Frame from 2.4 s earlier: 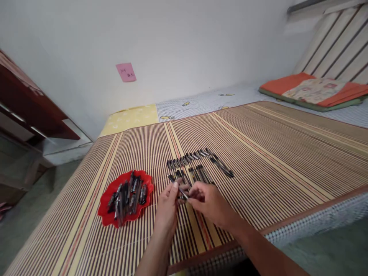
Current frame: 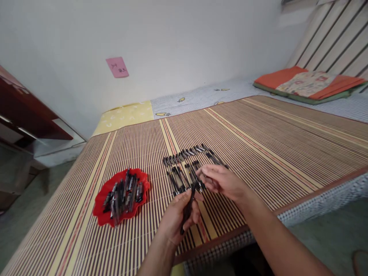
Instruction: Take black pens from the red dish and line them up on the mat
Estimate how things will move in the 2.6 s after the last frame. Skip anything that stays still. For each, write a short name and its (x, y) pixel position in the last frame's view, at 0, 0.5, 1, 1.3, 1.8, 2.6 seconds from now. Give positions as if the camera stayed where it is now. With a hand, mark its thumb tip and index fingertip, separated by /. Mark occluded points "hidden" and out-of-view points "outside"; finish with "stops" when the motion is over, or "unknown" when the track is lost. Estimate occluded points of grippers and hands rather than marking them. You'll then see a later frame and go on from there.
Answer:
black pen: (188, 208) (185, 199) (164, 195) stops
thin pen ink refill: (200, 177) (224, 156) (174, 179) (173, 178) (175, 180) (175, 182)
left hand: (192, 189)/(202, 199) (196, 190)/(192, 196) (169, 180)/(167, 184) (167, 180)/(165, 185) (170, 181)/(167, 185) (171, 181)/(168, 185)
right hand: (201, 169)/(198, 173) (229, 151)/(238, 159) (193, 174)/(191, 173) (195, 169)/(196, 171) (192, 173)/(190, 173) (191, 178)/(190, 177)

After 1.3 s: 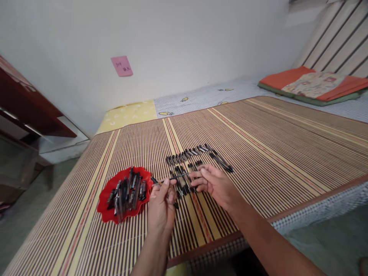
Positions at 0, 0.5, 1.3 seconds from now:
right hand: (199, 168)/(200, 171) (196, 172)/(193, 172) (195, 177)/(194, 176)

